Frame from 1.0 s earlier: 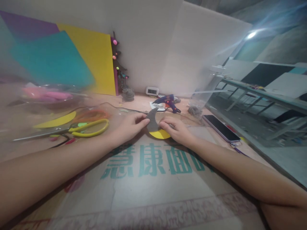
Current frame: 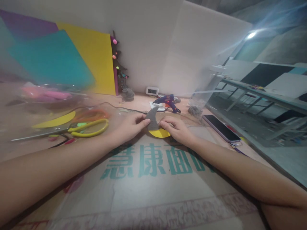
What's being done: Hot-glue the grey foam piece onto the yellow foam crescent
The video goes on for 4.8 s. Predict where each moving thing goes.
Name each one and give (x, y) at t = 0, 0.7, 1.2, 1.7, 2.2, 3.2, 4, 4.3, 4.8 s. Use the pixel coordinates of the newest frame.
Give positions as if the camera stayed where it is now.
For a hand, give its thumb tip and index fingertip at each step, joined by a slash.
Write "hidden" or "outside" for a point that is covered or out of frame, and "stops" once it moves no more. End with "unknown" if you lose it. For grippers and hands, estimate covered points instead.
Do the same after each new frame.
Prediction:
left hand: (151, 120)/(150, 125) (151, 121)/(150, 126) (152, 125)/(151, 128) (149, 118)/(150, 119) (151, 120)/(150, 122) (152, 122)/(148, 118) (151, 120)/(151, 113) (152, 120)/(151, 120) (153, 121)/(149, 129)
right hand: (160, 123)/(160, 129) (158, 127)/(160, 131) (157, 129)/(160, 132) (159, 126)/(159, 128) (159, 125)/(157, 125) (160, 125)/(162, 127) (166, 117)/(161, 117) (159, 126)/(159, 129) (158, 126)/(160, 131)

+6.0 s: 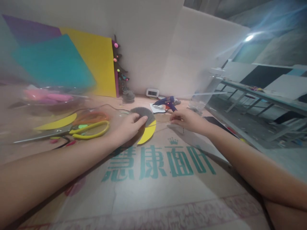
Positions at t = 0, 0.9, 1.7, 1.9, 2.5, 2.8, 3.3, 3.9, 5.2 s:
blue hot glue gun: (168, 102) (168, 102) (168, 102) (167, 101) (172, 97) (181, 109) (178, 118) (175, 129) hidden
right hand: (172, 122)/(172, 123) (210, 123)/(206, 120) (176, 113)/(178, 105) (168, 110)/(171, 105) (168, 105)/(169, 107) (173, 116)/(173, 119) (173, 124)/(170, 123) (168, 136)/(170, 134) unknown

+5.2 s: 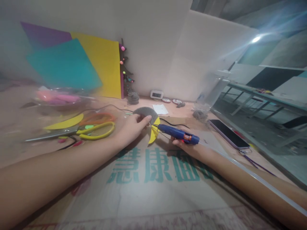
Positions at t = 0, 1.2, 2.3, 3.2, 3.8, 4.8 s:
blue hot glue gun: hidden (178, 135) (179, 134) (182, 132) (182, 131) (185, 128)

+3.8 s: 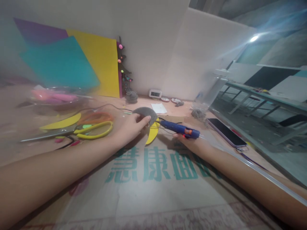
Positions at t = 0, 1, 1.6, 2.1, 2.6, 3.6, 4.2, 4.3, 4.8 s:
yellow crescent partly wrapped in grey yarn: (154, 120) (154, 120) (154, 120) (154, 120) (154, 121) (157, 126) (157, 125) (156, 124) (155, 121)
blue hot glue gun: (181, 130) (183, 127) (183, 126) (184, 127) (185, 123) (169, 103) stops
left hand: (151, 116)/(145, 126) (151, 117)/(145, 127) (151, 117)/(145, 127) (150, 116)/(145, 126) (151, 116)/(145, 126) (155, 122)/(148, 130) (154, 121)/(148, 129) (154, 121)/(148, 129) (152, 117)/(146, 126)
right hand: (173, 133)/(178, 136) (175, 130)/(180, 133) (175, 130)/(181, 133) (174, 130)/(180, 133) (177, 125)/(179, 130) (167, 107)/(171, 111) (178, 111)/(178, 112) (177, 112)/(176, 114) (163, 132)/(164, 135)

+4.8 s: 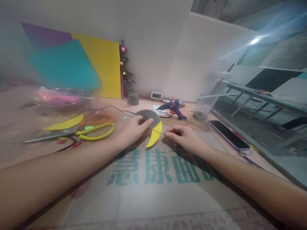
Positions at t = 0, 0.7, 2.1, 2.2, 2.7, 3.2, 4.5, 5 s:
yellow crescent partly wrapped in grey yarn: (157, 123) (160, 132) stops
left hand: (154, 119)/(148, 128) (158, 128)/(151, 137) (159, 128)/(155, 136) stops
right hand: (165, 134)/(165, 137) (168, 128)/(169, 131) (170, 127)/(165, 123) (169, 127)/(165, 124) (168, 127)/(164, 126) (168, 127)/(164, 127) (163, 134)/(164, 137) (168, 128)/(169, 137)

